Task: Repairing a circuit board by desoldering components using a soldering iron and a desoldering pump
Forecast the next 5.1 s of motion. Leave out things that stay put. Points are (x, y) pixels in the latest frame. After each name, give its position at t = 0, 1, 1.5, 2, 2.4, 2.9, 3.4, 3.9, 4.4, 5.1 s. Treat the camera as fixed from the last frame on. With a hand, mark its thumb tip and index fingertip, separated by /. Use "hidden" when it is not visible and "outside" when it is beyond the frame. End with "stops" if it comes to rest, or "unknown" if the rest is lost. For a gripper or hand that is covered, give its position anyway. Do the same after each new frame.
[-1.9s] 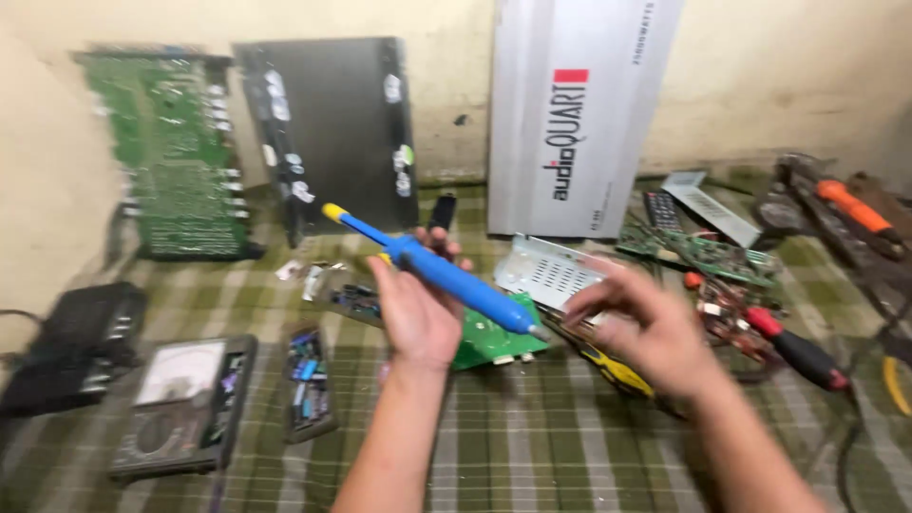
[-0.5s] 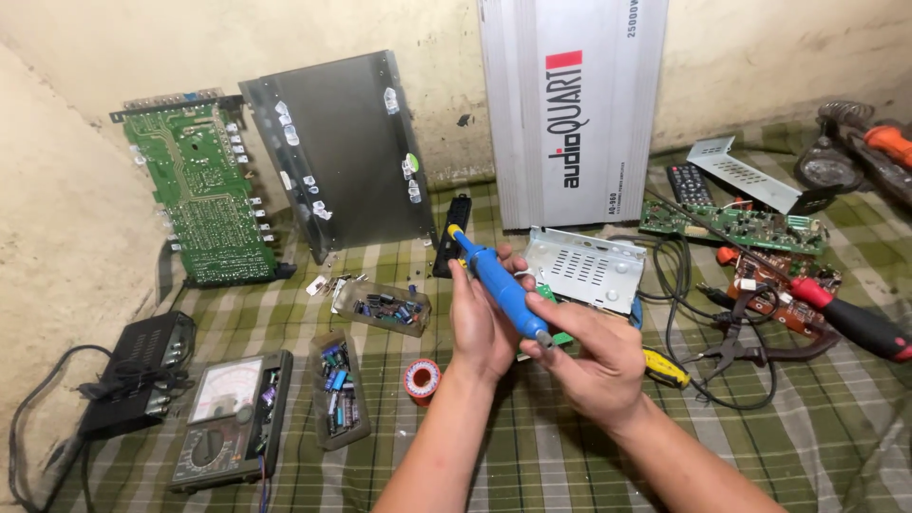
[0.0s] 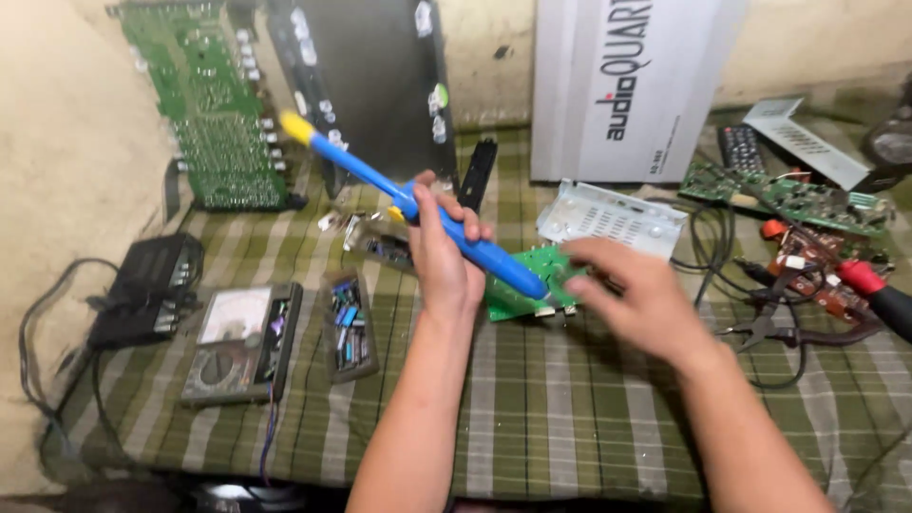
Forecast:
blue desoldering pump: (435, 221) (546, 384) (497, 309) (499, 301) (502, 289) (505, 292) (508, 292) (508, 294) (456, 265) (443, 239)
orange-handled soldering iron: hidden hidden hidden hidden (705, 274) (671, 307) (659, 306) (656, 313) (656, 310) (655, 306)
left hand: (415, 186)/(429, 175) (552, 401)/(549, 362) (502, 322)/(480, 280) (511, 316)/(489, 289) (522, 308)/(468, 251) (523, 306)/(486, 282) (522, 304)/(481, 276) (523, 305)/(480, 274) (493, 248)/(476, 248) (394, 241)/(428, 212)
right hand: (571, 276)/(564, 246) (843, 212)/(764, 198) unknown

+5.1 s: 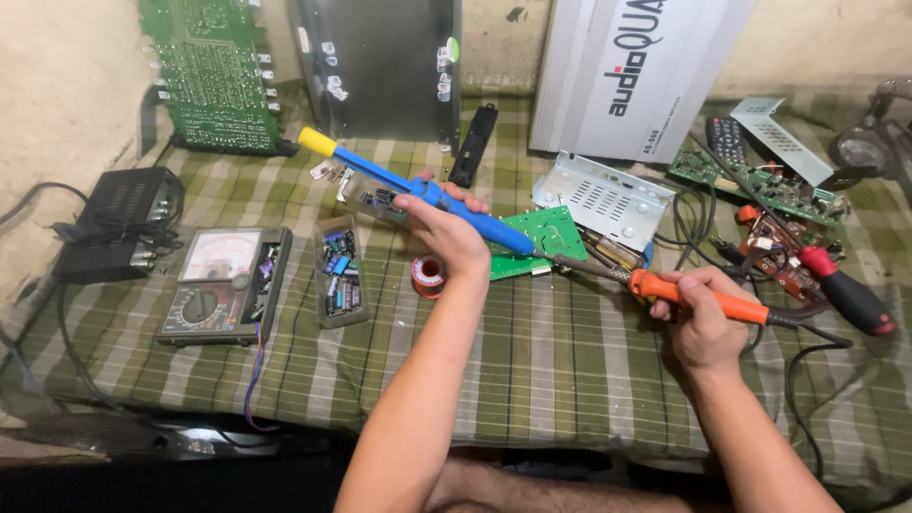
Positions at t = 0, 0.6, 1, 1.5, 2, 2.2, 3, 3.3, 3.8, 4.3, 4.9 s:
blue desoldering pump: (442, 204) (458, 210) (785, 149) (738, 185) stops
orange-handled soldering iron: (650, 285) (676, 252) (811, 249) (836, 256) (657, 274) (647, 280) (641, 281) (642, 283) (640, 284) (638, 284) (655, 281)
small green circuit board: (532, 242) (532, 242) (542, 245) (519, 240) (513, 239) (514, 240) (514, 239) (513, 240) (514, 240) (514, 238) (522, 247)
left hand: (394, 200)/(430, 174) (416, 214)/(458, 188) (591, 281)/(537, 186) (539, 285)/(492, 213) (538, 281)/(486, 225) (538, 281)/(486, 224) (538, 281)/(486, 222) (538, 281)/(486, 223) (537, 281)/(485, 223) (536, 284)/(487, 228) (540, 296)/(496, 237)
right hand: (688, 280)/(670, 286) (678, 299)/(685, 256) (754, 264)/(795, 253) (810, 278)/(829, 256) (687, 284)/(668, 265) (673, 285)/(657, 269) (666, 285)/(651, 272) (665, 289)/(652, 273) (663, 290)/(651, 275) (660, 291)/(651, 278) (688, 285)/(671, 277)

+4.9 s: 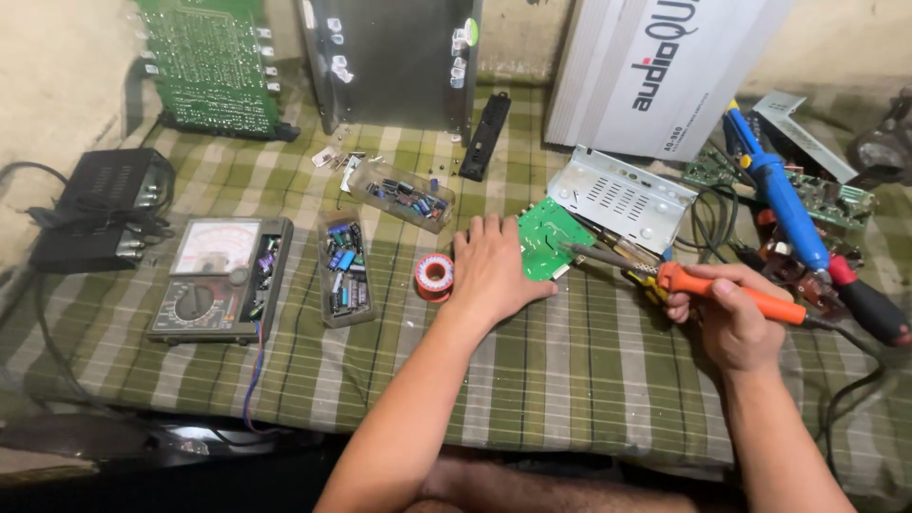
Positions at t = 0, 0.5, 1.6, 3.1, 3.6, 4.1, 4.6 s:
orange-handled soldering iron: (678, 279) (678, 281) (682, 279) (681, 271) (686, 267) stops
left hand: (556, 292)/(511, 229) (557, 293)/(512, 225) (551, 296)/(514, 220) (552, 294)/(521, 210) (551, 294)/(523, 209) (546, 265)/(524, 210) (538, 260)/(523, 208)
right hand: (715, 285)/(694, 275) (716, 277)/(694, 274) (724, 272)/(697, 271) (722, 256)/(689, 265) (728, 255)/(691, 258) (728, 254)/(694, 258) (722, 246)/(690, 256)

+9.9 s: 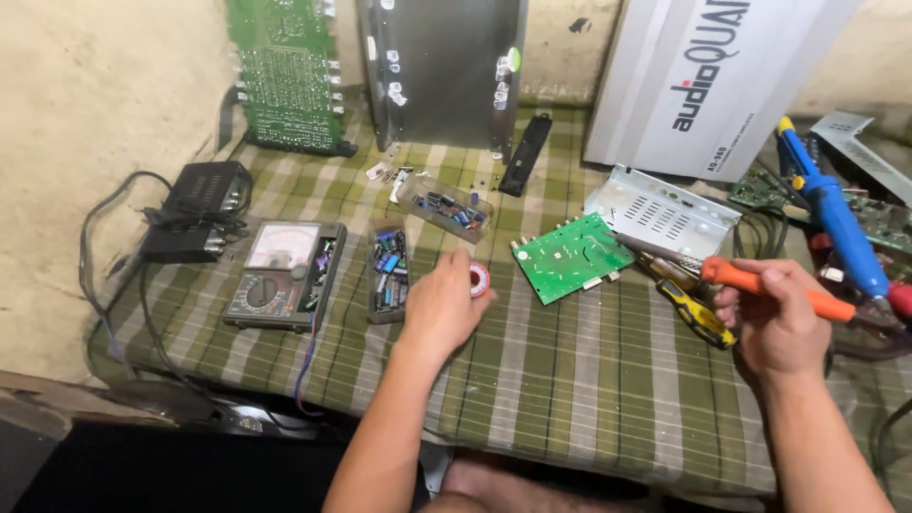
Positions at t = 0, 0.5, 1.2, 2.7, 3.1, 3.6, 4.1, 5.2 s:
orange-handled soldering iron: (721, 274) (720, 286) (713, 290) (711, 290) (709, 292) (724, 291) (716, 295) (717, 299)
red solder wire spool: (473, 279) (554, 260) (565, 273) (567, 273) (567, 274) (542, 250) (528, 251) (587, 273)
left hand: (496, 295)/(468, 266) (569, 249)/(561, 250) (572, 269)/(567, 261) (573, 267)/(568, 263) (573, 267)/(567, 262) (545, 240)/(539, 240) (529, 248)/(524, 233) (587, 267)/(587, 258)
right hand: (767, 274)/(745, 270) (769, 277)/(739, 283) (761, 283)/(734, 286) (757, 283)/(732, 285) (758, 284)/(731, 287) (779, 286)/(747, 286) (765, 290)/(737, 289) (766, 292)/(737, 296)

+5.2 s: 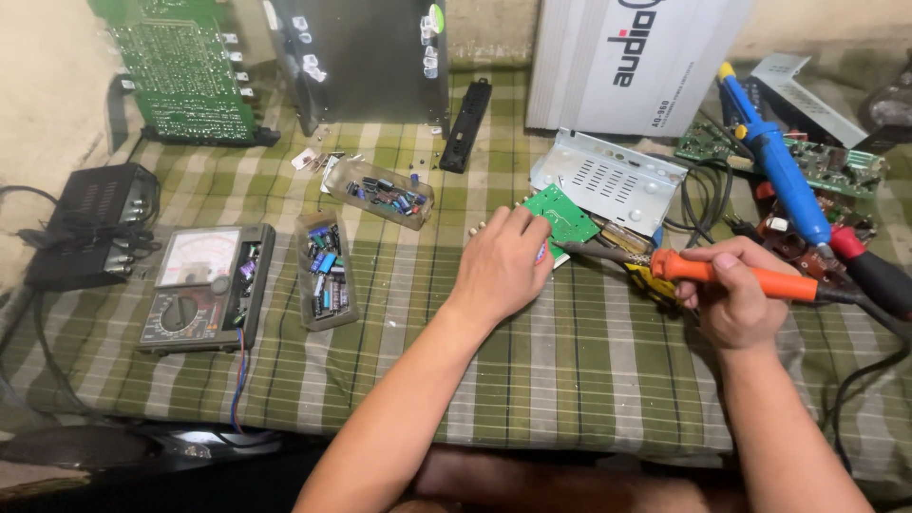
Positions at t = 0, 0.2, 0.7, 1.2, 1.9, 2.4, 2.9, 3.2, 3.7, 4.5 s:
orange-handled soldering iron: (673, 266) (674, 266) (675, 269) (680, 268) (680, 268) (687, 262) (696, 216) (672, 217) (591, 193) (645, 242)
small green circuit board: (539, 231) (539, 231) (539, 231) (539, 231) (539, 231) (539, 231) (538, 230) (529, 218) (523, 215) (517, 220)
red solder wire spool: (537, 255) (539, 252) (539, 252) (529, 246) (542, 250) (519, 243) (421, 261) stops
left hand: (538, 247)/(538, 237) (538, 247)/(538, 238) (538, 247)/(536, 238) (533, 237)/(535, 230) (545, 245)/(544, 236) (528, 234)/(526, 228) (542, 293)/(527, 242) (520, 258)/(517, 235) (507, 238)/(499, 232) (508, 251)/(521, 248)
right hand: (720, 256)/(692, 261) (722, 254)/(695, 263) (756, 255)/(697, 262) (766, 262)/(706, 261) (770, 262)/(708, 262) (782, 260)/(719, 256) (711, 261)/(707, 214) (644, 264)/(662, 227) (578, 235)/(573, 210) (679, 259)/(651, 236)

